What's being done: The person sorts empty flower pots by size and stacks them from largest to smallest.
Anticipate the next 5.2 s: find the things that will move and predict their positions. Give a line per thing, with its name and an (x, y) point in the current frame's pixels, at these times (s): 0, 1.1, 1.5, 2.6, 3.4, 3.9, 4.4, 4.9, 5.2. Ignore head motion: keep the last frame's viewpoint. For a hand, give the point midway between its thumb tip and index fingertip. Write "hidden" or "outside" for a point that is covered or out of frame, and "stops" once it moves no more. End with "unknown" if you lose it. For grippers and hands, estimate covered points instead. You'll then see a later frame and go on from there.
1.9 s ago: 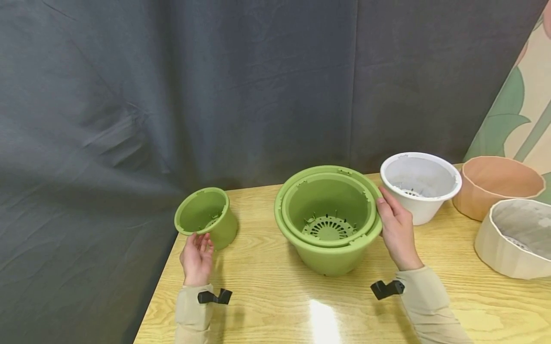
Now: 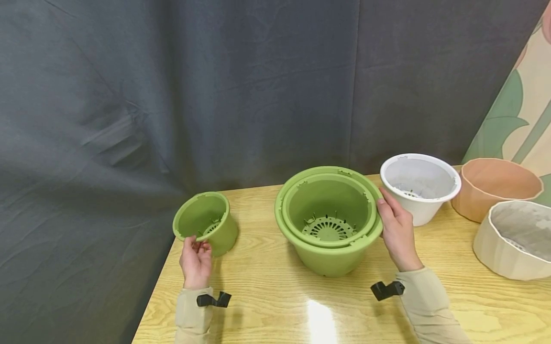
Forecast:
small green flower pot: (206, 224) (208, 224) (214, 222) (225, 217) (231, 213) (233, 211) (236, 209) stops
left hand: (201, 236) (202, 238) (206, 236) (212, 232) (215, 229) stops

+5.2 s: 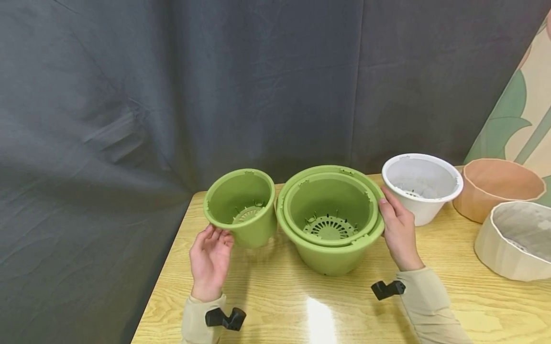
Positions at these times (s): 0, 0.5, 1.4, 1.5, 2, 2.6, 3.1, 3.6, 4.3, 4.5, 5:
small green flower pot: (241, 207) (242, 206) (243, 206) (243, 205) (241, 205) (239, 202) (237, 199) (234, 196) (231, 191) (231, 190) (240, 186)
left hand: (218, 225) (219, 225) (221, 225) (221, 225) (219, 224) (215, 223) (212, 222) (208, 221) (204, 219) (203, 220) (211, 215)

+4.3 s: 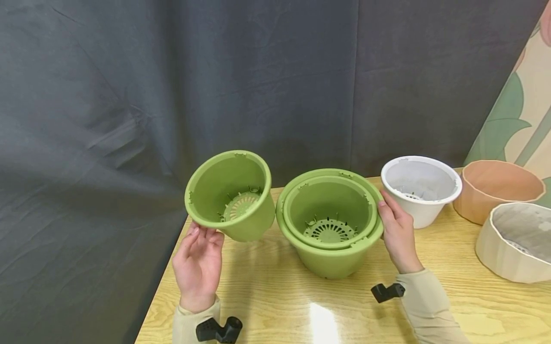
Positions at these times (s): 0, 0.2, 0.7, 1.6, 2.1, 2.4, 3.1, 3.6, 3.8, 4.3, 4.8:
small green flower pot: (231, 195) (231, 194) (239, 189) (258, 185) (269, 182) (277, 182) (297, 182) (312, 186) (315, 188) (315, 192) (315, 194)
left hand: (204, 223) (203, 223) (211, 219) (228, 213) (239, 208) (247, 206) (265, 204) (280, 206) (282, 208) (284, 213) (283, 216)

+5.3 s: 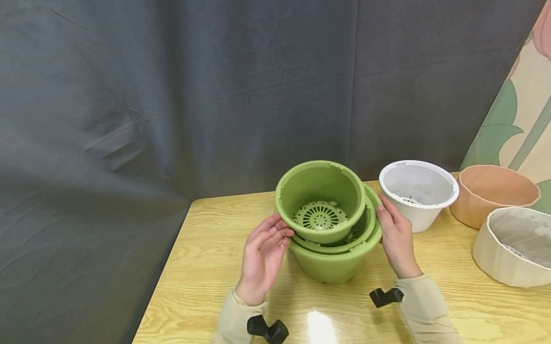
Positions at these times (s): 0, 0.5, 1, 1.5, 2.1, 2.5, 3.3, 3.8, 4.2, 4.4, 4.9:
small green flower pot: (320, 203) (323, 207) (322, 211) (325, 212) stops
left hand: (284, 223) (287, 225) (286, 226) (285, 223) (289, 227) (291, 227) (294, 227) (296, 228) stops

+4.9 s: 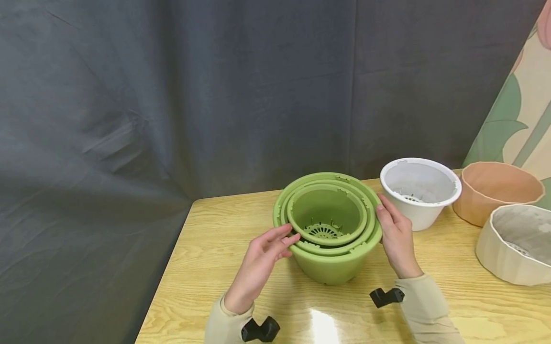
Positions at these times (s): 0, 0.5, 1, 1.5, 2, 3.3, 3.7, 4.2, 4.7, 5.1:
left hand: (297, 232) (308, 239) (311, 243) (321, 252) (314, 240) (306, 221) (308, 226) (304, 223) (298, 219) (297, 219)

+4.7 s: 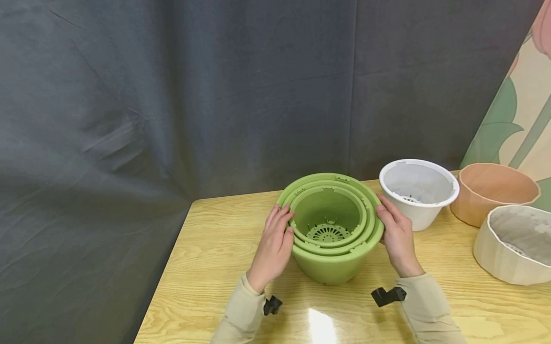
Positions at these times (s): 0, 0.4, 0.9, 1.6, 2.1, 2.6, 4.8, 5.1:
right hand: (386, 200) (385, 201) (404, 212) (424, 210) (432, 205) (432, 209) (440, 210) (442, 206)

